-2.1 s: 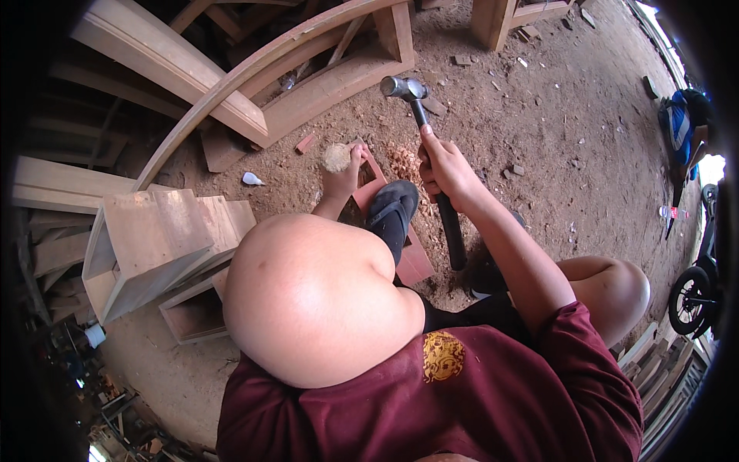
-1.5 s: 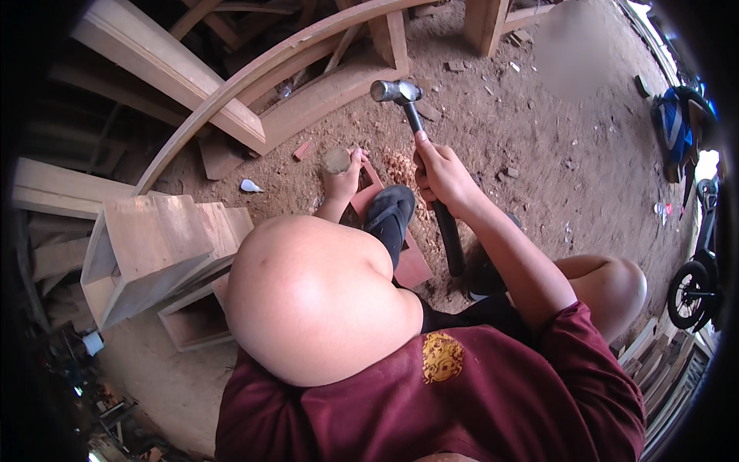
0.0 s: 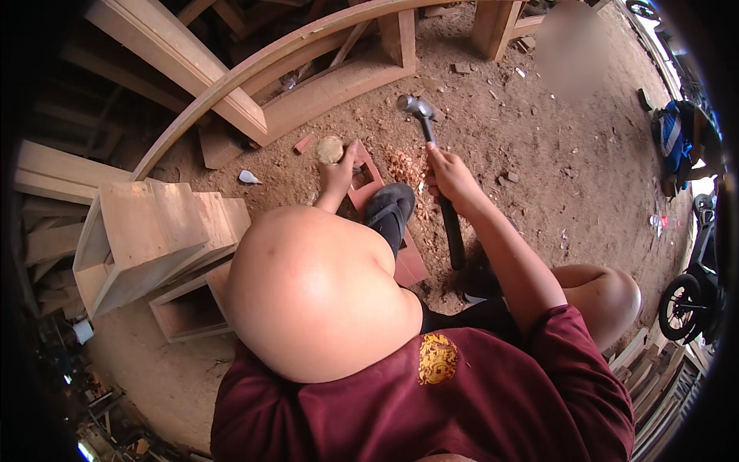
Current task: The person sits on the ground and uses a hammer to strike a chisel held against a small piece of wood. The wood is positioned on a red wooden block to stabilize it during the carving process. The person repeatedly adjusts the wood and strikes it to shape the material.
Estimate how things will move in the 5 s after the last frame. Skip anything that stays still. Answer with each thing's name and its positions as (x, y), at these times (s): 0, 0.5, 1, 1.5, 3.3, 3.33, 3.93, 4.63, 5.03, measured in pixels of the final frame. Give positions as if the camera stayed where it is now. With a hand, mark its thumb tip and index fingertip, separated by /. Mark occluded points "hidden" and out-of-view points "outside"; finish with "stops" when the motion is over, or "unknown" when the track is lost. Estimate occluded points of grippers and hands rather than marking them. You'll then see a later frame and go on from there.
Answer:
ball-peen hammer with black handle: (438, 164) (439, 131) (556, 58) (489, 50) (463, 86) (424, 118) (393, 168) (435, 166) (431, 126)
right hand: (428, 143)/(431, 169) (431, 112)/(433, 140) (554, 20)/(499, 45) outside/(428, 43) (428, 98)/(425, 118) (406, 134)/(412, 142) (392, 155)/(401, 162) (430, 147)/(435, 171) (426, 107)/(427, 141)

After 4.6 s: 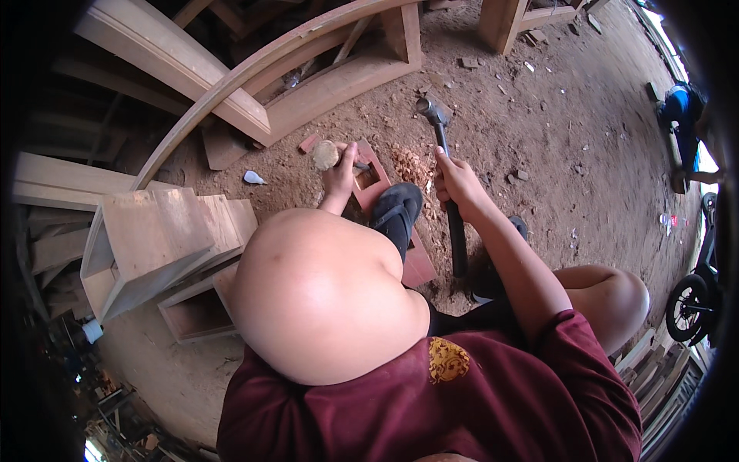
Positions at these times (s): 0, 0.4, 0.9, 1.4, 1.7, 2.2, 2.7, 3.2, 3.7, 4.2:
ball-peen hammer with black handle: (446, 167) (441, 130) (407, 160) (424, 189) (459, 163) (445, 141) (383, 171) (416, 181) (444, 144) (452, 80)
wooden-handled chisel: (337, 159) (357, 157) (370, 150) (367, 162) (325, 160) (350, 166) (346, 162) (361, 163) (347, 163) (362, 151)
left hand: (355, 145)/(354, 153) (372, 146)/(370, 153) (383, 139)/(382, 142) (383, 150)/(379, 152) (336, 144)/(333, 154) (365, 152)/(364, 158) (366, 147)/(366, 153) (375, 150)/(375, 150) (362, 150)/(362, 157) (378, 138)/(376, 146)
right hand: (441, 148)/(445, 172) (435, 109)/(437, 144) (391, 146)/(409, 171) (410, 169)/(424, 194) (449, 144)/(454, 169) (436, 123)/(442, 154) (366, 153)/(386, 172) (398, 164)/(412, 189) (435, 126)/(439, 159) (426, 83)/(421, 117)

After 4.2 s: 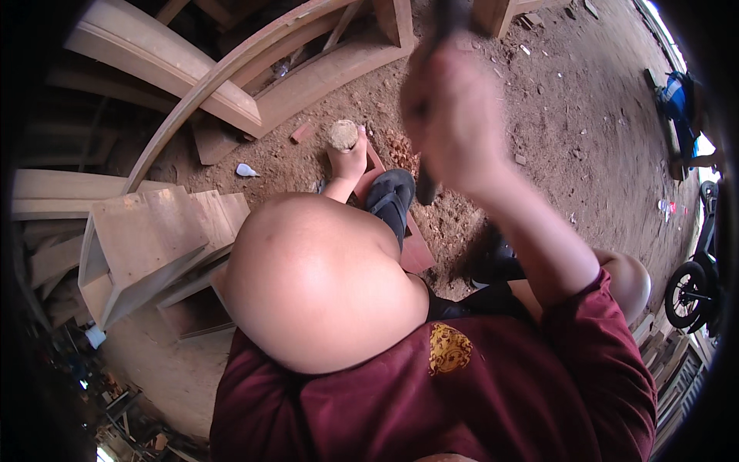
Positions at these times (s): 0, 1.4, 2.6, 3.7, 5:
ball-peen hammer with black handle: (439, 64) (429, 133) (407, 184) (431, 154) (445, 147)
wooden-handled chisel: (346, 141) (328, 166) (332, 158) (321, 188) (318, 149)
left hand: (362, 127)/(362, 135) (339, 147)/(339, 155) (347, 148)/(347, 148) (337, 171)/(338, 171) (324, 141)/(320, 140)
right hand: (410, 68)/(407, 105) (420, 114)/(429, 147) (391, 163)/(399, 188) (420, 135)/(427, 155) (436, 131)/(441, 151)

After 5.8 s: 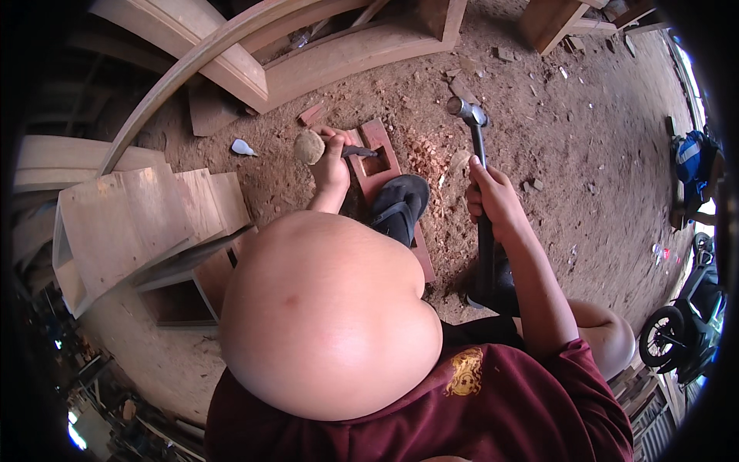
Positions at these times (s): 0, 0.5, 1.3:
ball-peen hammer with black handle: (482, 179) (478, 183) (440, 147)
wooden-handled chisel: (330, 149) (339, 137) (379, 123)
left hand: (339, 132)/(335, 137) (348, 123)/(351, 132) (402, 113)/(398, 111)
right hand: (475, 158)/(477, 181) (470, 163)/(466, 186) (418, 140)/(432, 158)

